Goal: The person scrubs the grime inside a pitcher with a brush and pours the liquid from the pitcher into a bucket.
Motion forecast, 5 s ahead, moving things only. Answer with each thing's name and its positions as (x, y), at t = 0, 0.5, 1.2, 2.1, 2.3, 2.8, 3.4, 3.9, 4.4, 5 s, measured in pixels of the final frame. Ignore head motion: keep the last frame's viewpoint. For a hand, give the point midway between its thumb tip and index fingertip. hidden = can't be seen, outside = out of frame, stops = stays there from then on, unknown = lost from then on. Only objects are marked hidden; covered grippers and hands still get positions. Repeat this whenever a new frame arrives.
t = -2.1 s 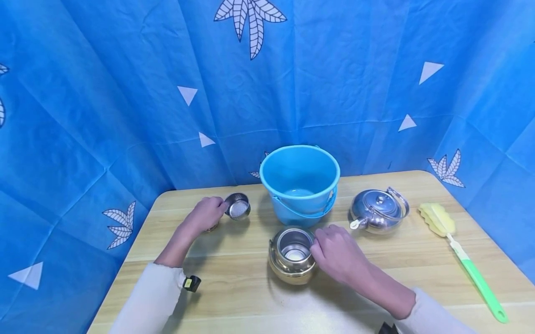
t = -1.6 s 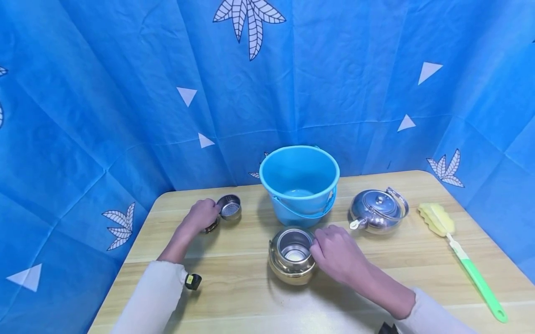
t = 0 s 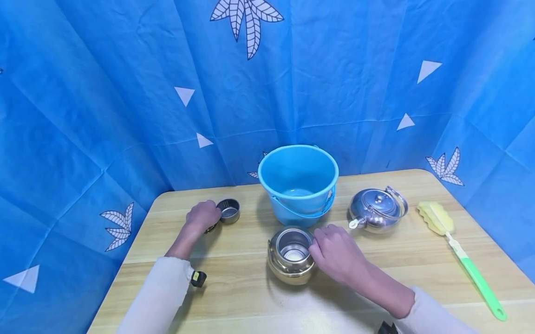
left hand: (211, 214) (211, 215) (227, 219) (260, 244) (263, 248) (264, 250) (263, 251) stops

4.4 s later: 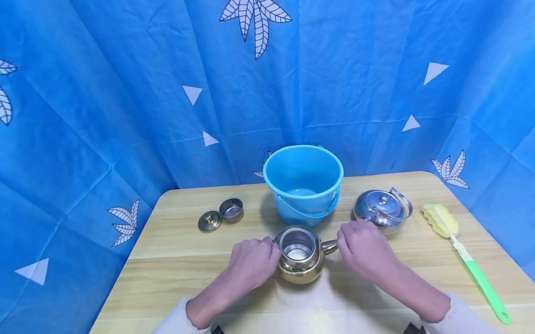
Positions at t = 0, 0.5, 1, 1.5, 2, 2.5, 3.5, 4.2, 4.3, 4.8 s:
yellow sponge brush with green handle: (465, 255) (465, 255) (465, 255) (465, 255) (465, 254) (465, 253) (483, 242) (485, 222) (483, 220) (468, 215)
right hand: (342, 240) (371, 237) (407, 239) (441, 245) (467, 256) (468, 257) (486, 249) (483, 225) (481, 224) (467, 209)

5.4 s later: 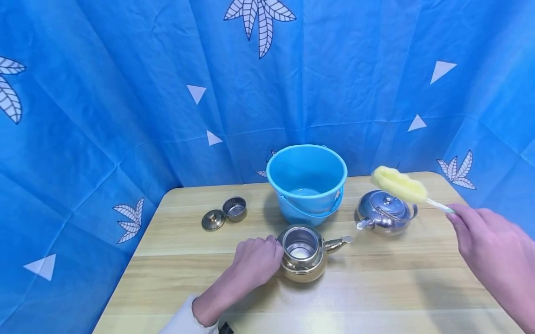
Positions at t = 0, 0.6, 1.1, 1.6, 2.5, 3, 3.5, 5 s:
yellow sponge brush with green handle: (451, 212) (415, 219) (380, 227) (358, 228) (345, 225) (325, 225) hidden (296, 227)
right hand: (451, 211) (411, 221) (376, 227) (361, 230) (342, 223) (319, 228) unknown

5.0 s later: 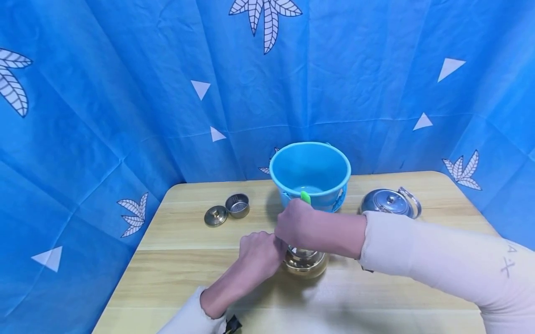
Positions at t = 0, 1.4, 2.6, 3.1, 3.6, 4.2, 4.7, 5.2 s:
yellow sponge brush with green handle: (299, 225) (306, 232) (304, 220) (312, 223) (314, 232) (304, 243) (306, 224) (318, 223)
left hand: (275, 247) (273, 250) (273, 249) (275, 249) (274, 248) (267, 256) (274, 248) (275, 248)
right hand: (297, 233) (294, 233) (303, 237) (301, 236) (301, 235) (298, 248) (299, 232) (307, 235)

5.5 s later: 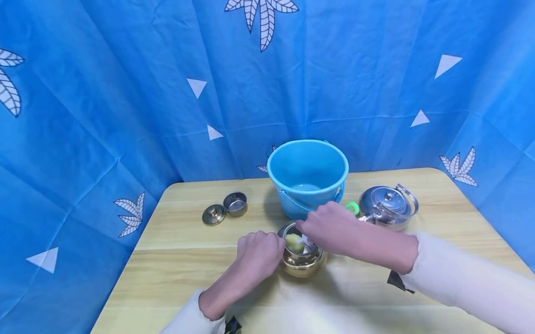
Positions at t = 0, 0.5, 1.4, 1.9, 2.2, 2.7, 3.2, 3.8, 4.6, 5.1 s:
yellow sponge brush with green handle: (322, 227) (326, 232) (334, 231) (339, 228) (341, 229) (342, 231) (348, 228) (356, 225) stops
right hand: (309, 233) (317, 235) (331, 231) (332, 226) (334, 227) (332, 230) (338, 228) (349, 224) (352, 221) (354, 223)

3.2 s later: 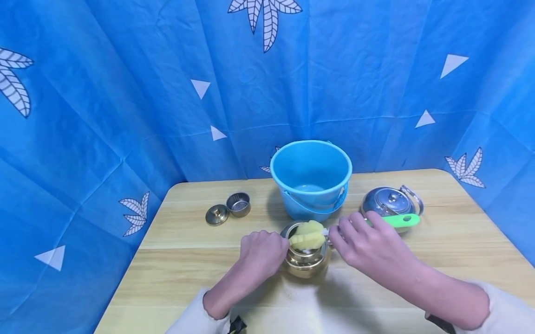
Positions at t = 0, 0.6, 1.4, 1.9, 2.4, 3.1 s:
yellow sponge brush with green handle: (350, 229) (358, 226) (360, 224) (362, 224) (366, 225) (380, 230)
right hand: (341, 229) (351, 225) (355, 222) (357, 224) (360, 228) (374, 234)

